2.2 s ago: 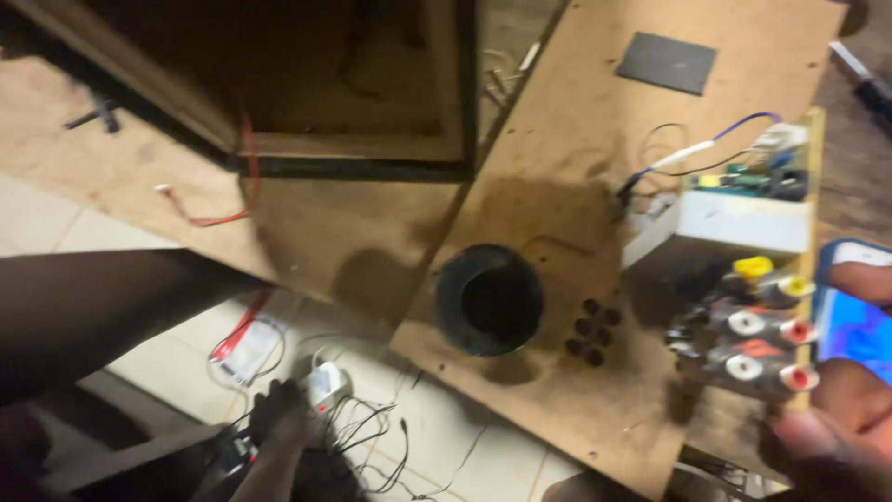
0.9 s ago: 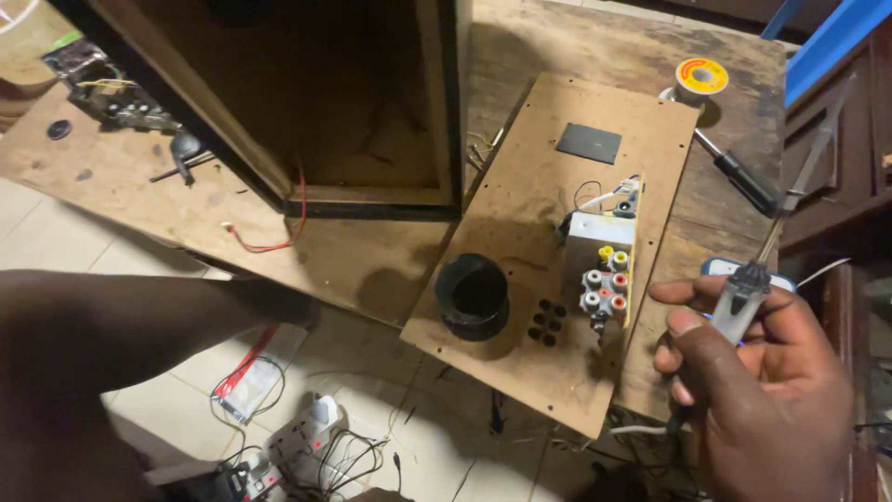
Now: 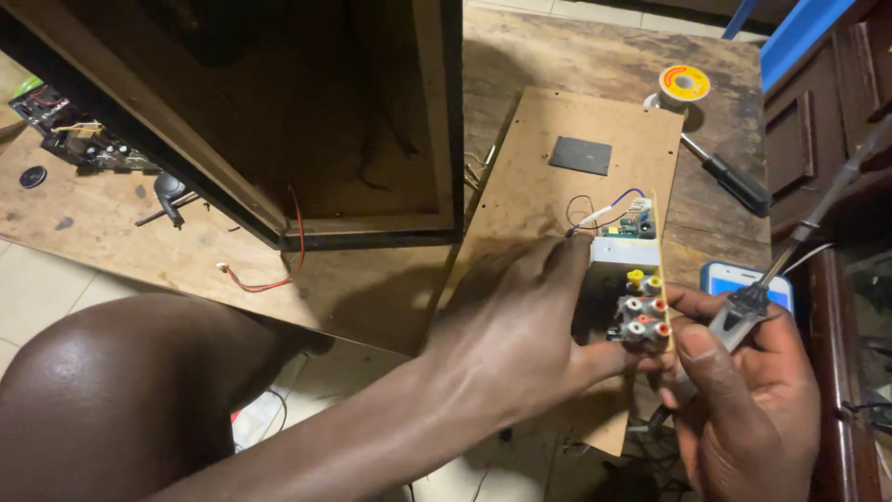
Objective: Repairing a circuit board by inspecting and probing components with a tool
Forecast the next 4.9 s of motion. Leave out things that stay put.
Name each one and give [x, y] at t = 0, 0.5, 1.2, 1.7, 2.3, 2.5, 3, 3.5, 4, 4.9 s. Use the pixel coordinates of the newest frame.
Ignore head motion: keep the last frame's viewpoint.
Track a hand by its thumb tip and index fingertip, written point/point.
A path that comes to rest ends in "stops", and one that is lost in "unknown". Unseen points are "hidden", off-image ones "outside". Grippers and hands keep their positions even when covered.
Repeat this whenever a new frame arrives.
circuit board with heatsink and RCA jacks: [634, 272] [622, 212] [645, 257] [639, 314] [617, 315] [615, 319] [604, 321] [600, 321] [599, 327] [605, 336]
soldering iron with translucent handle: [750, 300] [768, 304] [761, 308] [750, 315] [738, 314] [719, 322] [772, 301] [744, 271] [735, 271] [726, 274]
left hand: [647, 350]/[586, 266] [670, 281]/[642, 227] [634, 345]/[642, 198] [602, 325]/[648, 271] [556, 299]/[550, 307] [564, 297]/[552, 299] [506, 293]/[547, 288] [501, 298]/[547, 291] [517, 297]/[550, 295] [536, 321]/[578, 308]
right hand: [692, 332]/[699, 302] [715, 338]/[719, 308] [738, 332]/[717, 309] [669, 338]/[701, 328] [662, 346]/[692, 339] [646, 351]/[676, 343] [698, 329]/[712, 318] [681, 291]/[688, 283] [669, 290]/[692, 285] [659, 292]/[679, 291]

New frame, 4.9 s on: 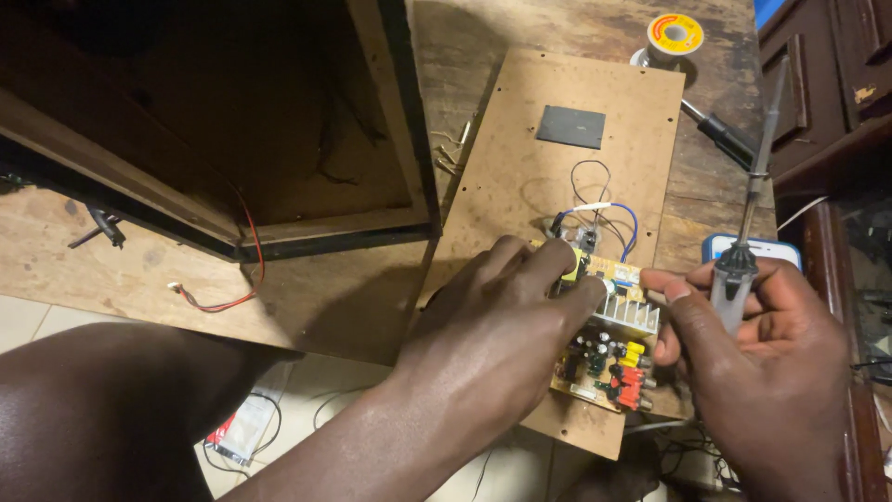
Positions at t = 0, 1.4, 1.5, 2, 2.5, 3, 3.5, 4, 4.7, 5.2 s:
circuit board with heatsink and RCA jacks: [602, 328] [634, 330] [638, 332] [639, 331] [637, 334] [638, 326] [592, 278] [557, 272] [547, 273] [543, 274]
soldering iron with translucent handle: [737, 261] [725, 252] [724, 251] [733, 249] [746, 257] [778, 247] [742, 244] [693, 255] [694, 256] [680, 257]
left hand: [527, 328]/[573, 310] [576, 330]/[582, 321] [582, 333]/[585, 320] [589, 336]/[584, 323] [589, 340]/[583, 334] [563, 335]/[573, 304] [557, 255]/[585, 209] [562, 245]/[562, 201] [558, 242]/[546, 193] [557, 241]/[560, 202]
right hand: [662, 284]/[684, 281] [661, 294]/[681, 275] [661, 302]/[681, 274] [650, 296]/[683, 272] [651, 301]/[696, 273] [709, 300]/[718, 269] [668, 309]/[677, 274] [620, 315]/[623, 286] [616, 309]/[620, 284] [600, 307]/[604, 281]

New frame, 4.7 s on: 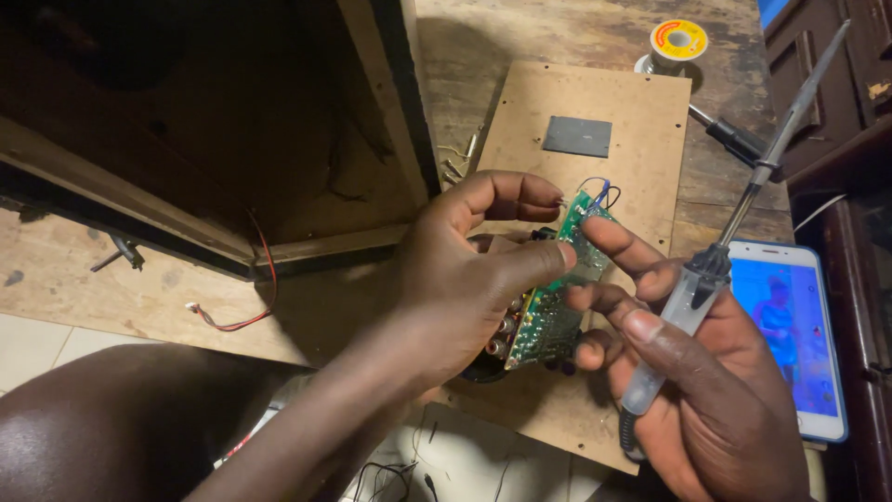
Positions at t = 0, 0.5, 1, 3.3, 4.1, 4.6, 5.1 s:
circuit board with heatsink and RCA jacks: [560, 283] [556, 284] [560, 285] [602, 260] [629, 248] [620, 249] [616, 254]
soldering iron with translucent handle: [711, 265] [696, 266] [714, 268] [786, 287] [745, 295] [756, 304] [751, 312]
left hand: [570, 253]/[557, 203] [569, 252]/[571, 212] [577, 251]/[568, 208] outside [697, 279]/[645, 199] [640, 262]/[645, 203] [637, 265]/[644, 206]
right hand: [633, 320]/[635, 294] [616, 318]/[619, 292] [633, 316]/[636, 299] [711, 318]/[704, 318] [667, 329]/[676, 283] [669, 339]/[677, 298] [668, 344]/[675, 304]

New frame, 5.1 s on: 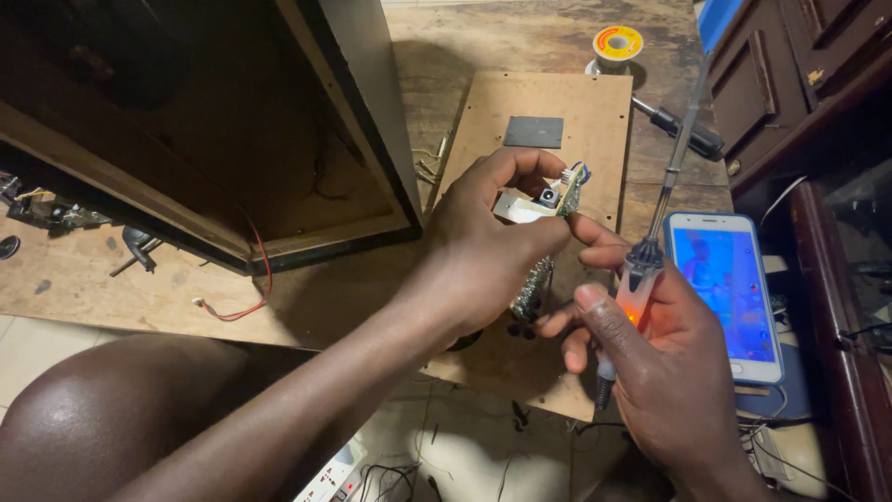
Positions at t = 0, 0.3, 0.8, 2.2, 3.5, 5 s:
circuit board with heatsink and RCA jacks: [548, 226] [550, 228] [523, 238] [516, 221] stops
soldering iron with translucent handle: [645, 258] [644, 261] [667, 294] [612, 316] [599, 321] hidden
left hand: [553, 227]/[561, 180] [546, 228]/[560, 179] [518, 201]/[529, 159] [507, 196]/[520, 154] stops
right hand: [582, 292]/[588, 259] [581, 299]/[583, 265] [652, 322]/[606, 326] [597, 346]/[575, 333] [611, 339]/[550, 355] unknown

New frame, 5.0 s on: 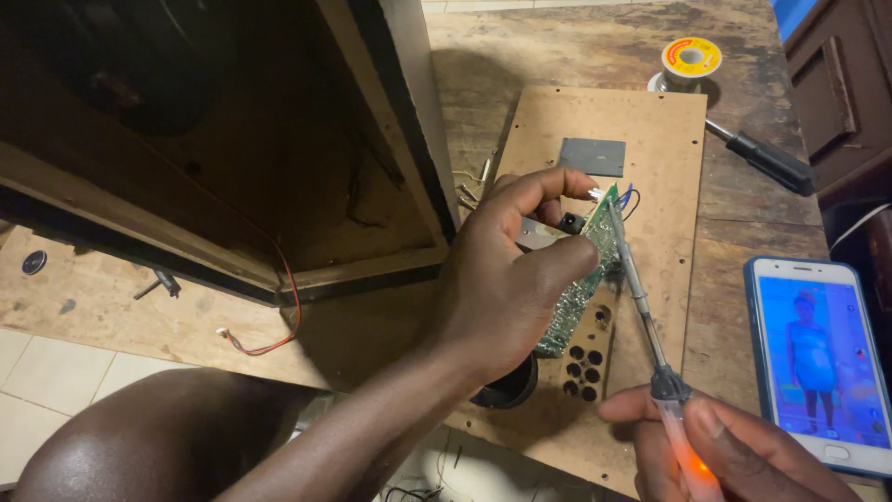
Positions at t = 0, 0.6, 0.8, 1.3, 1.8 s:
left hand: [580, 250]/[595, 197] [577, 257]/[502, 117] [578, 257]/[504, 113] [568, 248]/[561, 98] [559, 239]/[572, 82]

